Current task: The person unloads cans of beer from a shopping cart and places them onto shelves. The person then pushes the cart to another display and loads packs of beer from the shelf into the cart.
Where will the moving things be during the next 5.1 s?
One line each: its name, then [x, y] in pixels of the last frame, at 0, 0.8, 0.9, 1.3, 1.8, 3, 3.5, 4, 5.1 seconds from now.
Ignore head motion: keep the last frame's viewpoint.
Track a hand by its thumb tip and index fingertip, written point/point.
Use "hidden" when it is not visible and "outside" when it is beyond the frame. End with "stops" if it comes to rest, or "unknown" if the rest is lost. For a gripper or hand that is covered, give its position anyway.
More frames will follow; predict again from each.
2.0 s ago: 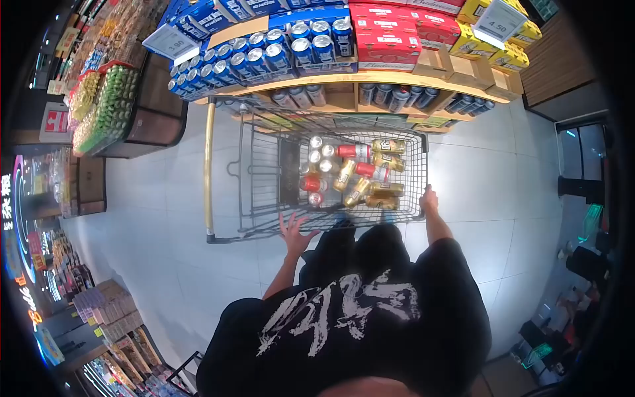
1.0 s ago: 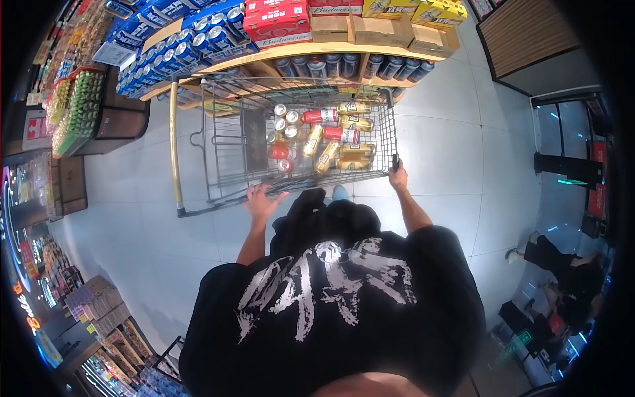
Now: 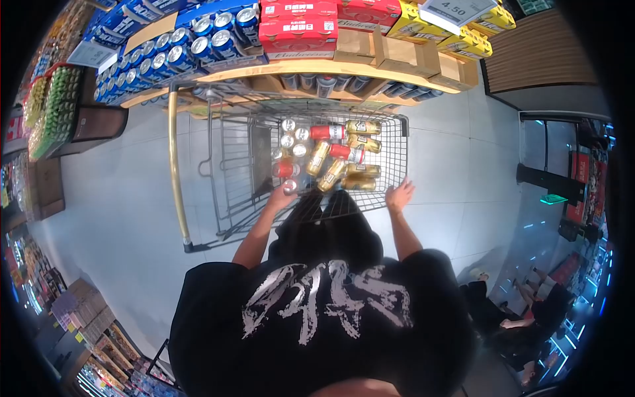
red Budweiser can: [293, 186] [293, 178] [293, 176] [313, 161] [325, 155] [371, 152] [363, 156] [370, 94] [348, 15]
left hand: [297, 197]/[290, 187] [300, 191]/[292, 175] [301, 188]/[290, 171] [314, 167]/[295, 141] [327, 155]/[330, 141] [375, 191]/[369, 161] [325, 175]/[368, 176] [336, 115]/[340, 101] [297, 182]/[292, 168]
right hand: [389, 188]/[407, 177] [357, 184]/[358, 179] [350, 181]/[352, 173] [335, 156]/[319, 157] [345, 154]/[322, 172] [385, 134]/[365, 119] [381, 145]/[365, 112] [366, 98]/[371, 60] [337, 24]/[356, 1]

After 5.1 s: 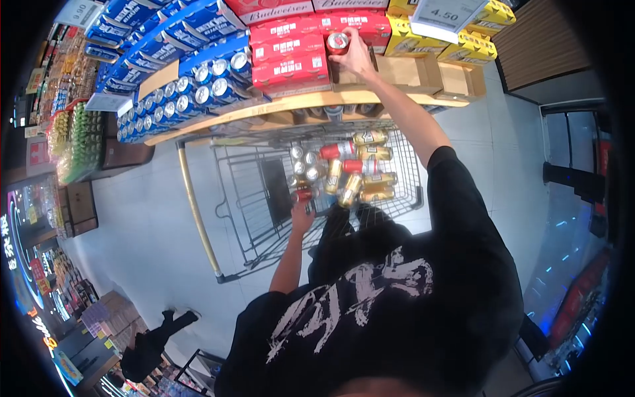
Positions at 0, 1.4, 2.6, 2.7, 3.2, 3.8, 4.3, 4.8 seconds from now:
metal shopping cart: [308, 191] [308, 191] [308, 191] [308, 191] [302, 184] [294, 185] stops
red Budweiser can: [305, 198] [316, 199] [326, 209] [324, 212] [322, 205] [328, 201] [362, 199] [377, 176]
left hand: [313, 212]/[308, 199] [316, 209]/[309, 194] [325, 213]/[330, 199] [321, 215]/[331, 203] [306, 207]/[338, 192] [327, 208]/[339, 195] [359, 216]/[340, 174] [376, 208]/[359, 167]
right hand: [330, 58]/[344, 30] [351, 216]/[352, 203] [336, 219]/[335, 196] [356, 192]/[354, 175] [409, 200]/[411, 187] [396, 206]/[405, 193] [373, 178]/[362, 173] [390, 152]/[368, 148]

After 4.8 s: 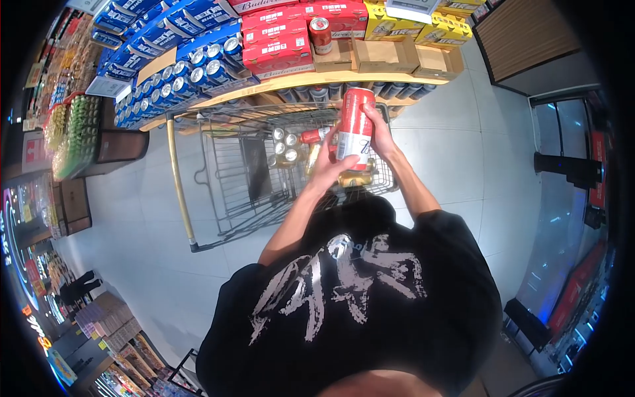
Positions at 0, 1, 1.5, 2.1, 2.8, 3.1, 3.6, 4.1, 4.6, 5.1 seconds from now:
red Budweiser can: [355, 129] [346, 22] [341, 26] [341, 32] stops
red Budweiser can: [342, 147] [342, 147] [342, 147] [342, 147] [342, 147] [332, 145] [333, 147] [342, 136] [336, 155] [326, 148]
left hand: [356, 158]/[339, 126] [348, 13]/[341, 10] [335, 34]/[330, 15] [327, 60]/[331, 48] [304, 187]/[303, 183] [308, 198]/[309, 192] [311, 199]/[314, 192] [319, 183]/[314, 167] [339, 175]/[336, 157] [326, 168]/[332, 160]
right hand: [365, 103]/[345, 105] [338, 33]/[351, 9] [337, 35]/[346, 16] [348, 53]/[351, 37] [334, 155]/[333, 145] [318, 153]/[320, 143] [324, 155]/[323, 144] [335, 143]/[339, 130] [339, 129]/[336, 131] [333, 120]/[326, 120]

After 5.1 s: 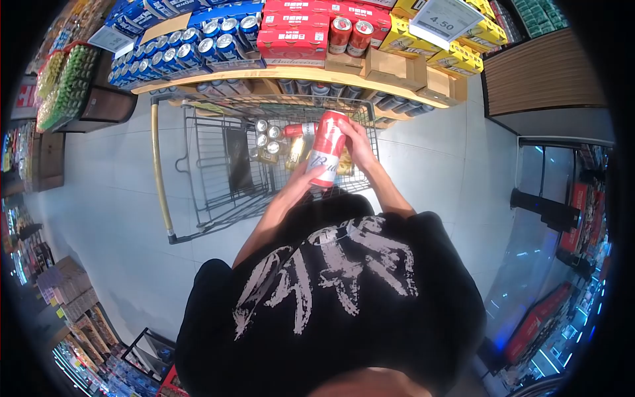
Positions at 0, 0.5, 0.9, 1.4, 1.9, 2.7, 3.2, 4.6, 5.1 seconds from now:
red Budweiser can: [326, 148] [334, 148] [339, 149] [318, 144] [327, 142] [360, 74] [348, 36] [339, 46] [339, 46]
left hand: [322, 167]/[328, 159] [330, 169]/[331, 152] [330, 165]/[337, 158] [297, 153]/[332, 157] [327, 166]/[323, 150] [347, 93]/[339, 64] [355, 46]/[358, 22] [307, 186]/[306, 183] [303, 173]/[304, 171]
right hand: [340, 122]/[331, 120] [350, 118]/[338, 118] [340, 126]/[341, 121] [356, 111]/[335, 118] [343, 119]/[335, 117] [346, 86]/[366, 60] [344, 46]/[357, 27] [317, 150]/[313, 140] [308, 130]/[303, 122]

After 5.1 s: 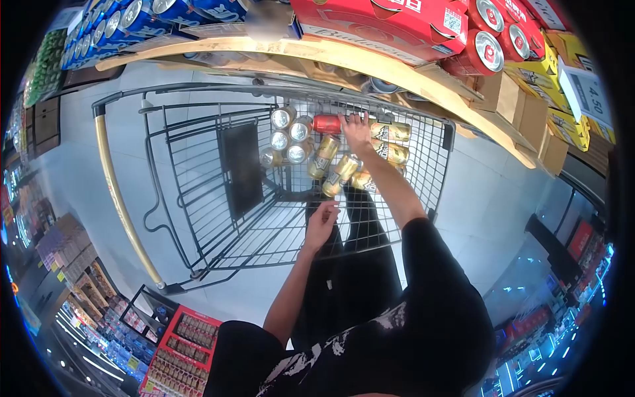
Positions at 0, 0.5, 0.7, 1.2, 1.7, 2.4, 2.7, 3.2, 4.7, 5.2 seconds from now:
red Budweiser can: [335, 124] [334, 127] [335, 127] [341, 138] [367, 239] [393, 365] [407, 393] [414, 375] [583, 292] hidden
left hand: [337, 210]/[337, 204] [335, 207]/[336, 202] [338, 209]/[338, 203] [340, 211]/[339, 202] [374, 257]/[366, 218] [380, 333]/[381, 273] [385, 348]/[402, 297] [395, 321]/[386, 287] [526, 208]/[534, 126] [554, 115]/[568, 110]
right hand: [348, 130]/[342, 115] [347, 143]/[345, 115] [342, 143]/[345, 116] [347, 158]/[358, 132] [355, 272]/[375, 225] [395, 333]/[408, 293] [435, 367]/[429, 325] [436, 332]/[439, 282] [563, 202]/[565, 161] [532, 100]/[554, 72]

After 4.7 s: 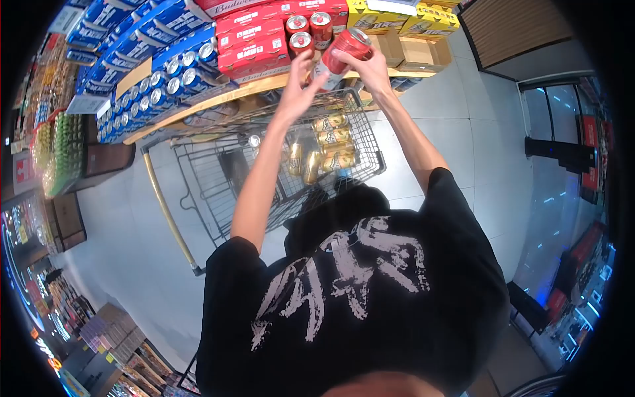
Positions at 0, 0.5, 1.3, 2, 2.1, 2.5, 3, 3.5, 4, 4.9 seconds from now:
metal shopping cart: [270, 174] [270, 174] [270, 174] [273, 167] [272, 167] [271, 167] [278, 172] [284, 177] [288, 175] [291, 180]
red Budweiser can: [341, 58] [339, 18] [319, 47] [309, 66] stops
left hand: [327, 76]/[306, 51] [330, 35]/[334, 25] [363, 341]/[378, 346] [355, 374]/[363, 385] [352, 379]/[360, 389] [356, 382]/[365, 392] outside outside outside outside
right hand: [337, 56]/[345, 43] [324, 40]/[334, 15] [314, 54]/[328, 29] [376, 152]/[379, 145] [377, 155]/[379, 149] [380, 164]/[379, 160] [393, 173]/[390, 169] [402, 179]/[401, 173] [409, 184]/[408, 179] [414, 190]/[415, 187]

